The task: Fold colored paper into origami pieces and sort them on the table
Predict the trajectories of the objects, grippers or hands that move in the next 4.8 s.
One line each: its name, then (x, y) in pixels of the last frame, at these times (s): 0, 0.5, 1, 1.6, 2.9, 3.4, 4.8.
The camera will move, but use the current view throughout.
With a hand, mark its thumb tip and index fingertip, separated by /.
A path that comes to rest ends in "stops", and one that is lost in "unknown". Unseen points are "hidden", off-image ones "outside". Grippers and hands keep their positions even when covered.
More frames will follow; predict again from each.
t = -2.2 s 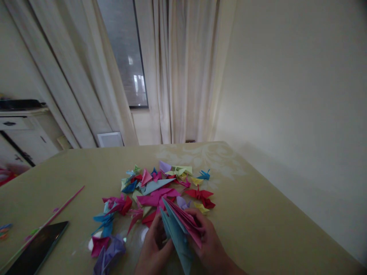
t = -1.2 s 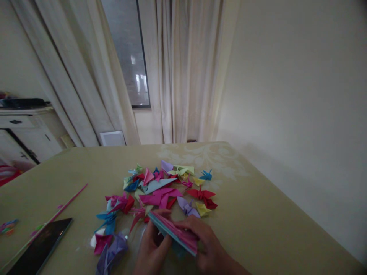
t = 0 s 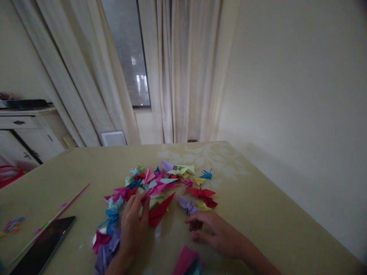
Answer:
magenta paper pinwheel: (158, 188) (163, 206) (169, 220) (183, 222) (201, 236) stops
red paper crane: (201, 193) (199, 193) (246, 185) (257, 191) stops
lavender paper crane: (188, 205) (188, 205) (188, 205) (198, 210) (254, 189) (258, 187) (258, 187)
magenta paper crane: (187, 183) (187, 183) (187, 183) (187, 183) (187, 183) hidden (227, 187)
left hand: (148, 199)/(150, 195) (153, 203)/(155, 204) (157, 208)/(156, 212) (174, 229)/(178, 223) (213, 197)/(209, 183) (210, 175)/(208, 169) (216, 186)/(218, 188)
right hand: (192, 237)/(186, 223) (205, 199)/(198, 195) (250, 186)/(245, 187) (198, 213)/(194, 212) (219, 188)/(214, 183) (223, 186)/(218, 181) (228, 184)/(226, 182)

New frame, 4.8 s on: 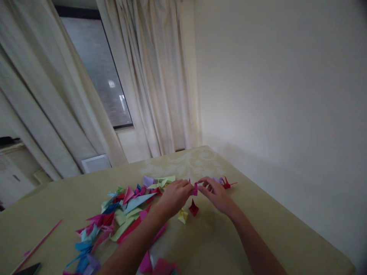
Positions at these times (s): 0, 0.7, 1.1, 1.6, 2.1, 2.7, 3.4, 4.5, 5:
stack of blue and pink paper planes: (164, 268) (164, 268) (164, 268) (164, 268) (164, 268) (164, 268) (164, 268) (164, 268) (151, 248)
magenta paper crane: (194, 189) (212, 181) (215, 184) (214, 188) (212, 193) stops
light green paper crane: hidden hidden (159, 181) (191, 197) (189, 204) (221, 177) hidden (232, 194) (232, 194)
light green paper plane: (167, 180) (167, 180) (167, 180) (167, 180) (167, 180) (167, 180) (167, 180) (177, 208) (174, 207)
small red origami piece: (194, 208) (196, 198) (194, 192) stops
left hand: (189, 190)/(192, 192) (198, 200)/(200, 188) (164, 178)/(161, 174) (189, 192)/(190, 193) (187, 195)/(186, 197) (155, 199)/(156, 188) (177, 190)/(172, 183) (163, 224)/(169, 222) unknown
right hand: (199, 186)/(199, 184) (211, 180)/(211, 184) (213, 184)/(215, 187) (193, 188)/(191, 185) (188, 202)/(187, 197) (217, 178)/(217, 180) (210, 180)/(211, 179) (168, 220)/(173, 198) (174, 206)/(178, 195)

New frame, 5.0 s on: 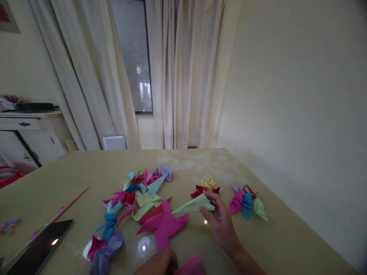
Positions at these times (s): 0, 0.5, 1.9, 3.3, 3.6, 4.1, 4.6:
stack of blue and pink paper planes: (174, 238) (163, 220) (162, 214) (162, 223) (163, 226) (163, 226) (169, 232)
light green paper plane: (196, 205) (204, 195) (173, 224) (167, 233) (173, 250) (169, 233) (169, 236)
purple paper plane: (167, 173) (167, 173) (167, 173) (188, 228) (191, 222) (196, 222) (181, 247)
right hand: (200, 205)/(202, 195) (209, 199)/(208, 198) (171, 179)/(169, 177) (201, 213)/(199, 216) (203, 210)/(202, 211) (207, 208)/(208, 209) (189, 231)/(184, 233)

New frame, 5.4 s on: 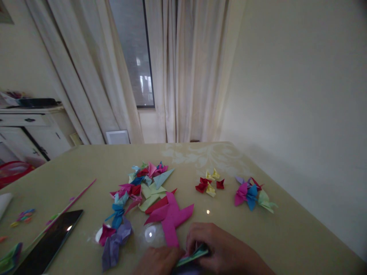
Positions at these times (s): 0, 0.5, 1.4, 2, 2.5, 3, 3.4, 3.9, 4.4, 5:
stack of blue and pink paper planes: (192, 258) (200, 261) (195, 259) (195, 259) (195, 259) (195, 259) (195, 259) (195, 259) (195, 259) (193, 255)
magenta paper pinwheel: (170, 218) (170, 218) (181, 213) (181, 199) (173, 197) stops
light green paper pinwheel: (152, 196) (152, 196) (159, 191) (172, 174) (184, 198) (180, 199) (180, 195) (176, 193) stops
red paper plane: (158, 205) (158, 205) (158, 205) (158, 205) (158, 205) (151, 230) (153, 230) (175, 218) (206, 181) (208, 187)
right hand: (200, 264)/(189, 259) outside/(182, 270) (186, 232)/(184, 222) (190, 208)/(188, 195) (194, 199)/(193, 194) (194, 206)/(190, 197) (196, 201)/(194, 189) (190, 219)/(187, 201) (214, 189)/(216, 184) (210, 192)/(218, 180)

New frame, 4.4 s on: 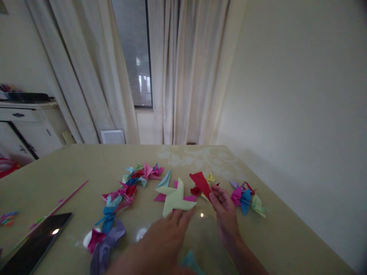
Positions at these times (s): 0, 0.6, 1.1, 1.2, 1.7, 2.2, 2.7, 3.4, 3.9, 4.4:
stack of blue and pink paper planes: (192, 264) (188, 260) (184, 257) (182, 252) (165, 222) (173, 226) (173, 234) (182, 230) (183, 233) hidden
red paper plane: (202, 184) (202, 191) (204, 192) (206, 191) (204, 194) (199, 205) (200, 204) (199, 210) (203, 214) (202, 210)
left hand: (192, 252)/(196, 215) (202, 260)/(210, 239) (178, 250)/(194, 227) (176, 245)/(189, 231) (167, 218)/(179, 199) (164, 223)/(183, 207) (176, 224)/(189, 200) (184, 225)/(193, 199) (183, 228)/(194, 200) (185, 225)/(193, 198)
right hand: (209, 193)/(212, 188) (205, 196)/(213, 184) (207, 196)/(205, 194) (209, 196)/(207, 193) (204, 201)/(211, 191) (197, 207)/(204, 190) (199, 201)/(203, 200) (200, 205)/(206, 208) (201, 212)/(208, 194) (203, 208)/(205, 189)

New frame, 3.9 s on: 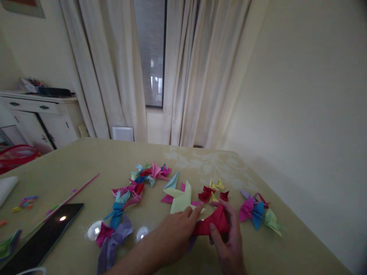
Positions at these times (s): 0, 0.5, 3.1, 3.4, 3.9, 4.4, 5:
stack of blue and pink paper planes: (192, 241) hidden (178, 264) stops
red paper plane: (213, 223) (211, 220) outside stops
purple paper crane: (107, 256) (107, 256) (110, 226) (171, 218) (231, 192) (244, 198) (244, 198)
purple paper crane: (124, 229) (124, 229) (124, 229) (124, 229) (129, 226) (134, 222) (208, 213)
left hand: (191, 235)/(204, 206) (193, 232)/(202, 204) (120, 226)/(118, 208) (172, 223)/(174, 204) (157, 215)/(154, 197) (138, 231)/(134, 225) (167, 237)/(162, 210)
right hand: (211, 221)/(219, 202) (214, 217)/(216, 196) (199, 217)/(193, 218) (196, 245)/(189, 215) (236, 198)/(232, 199) (262, 193)/(264, 187) (218, 218)/(214, 218)

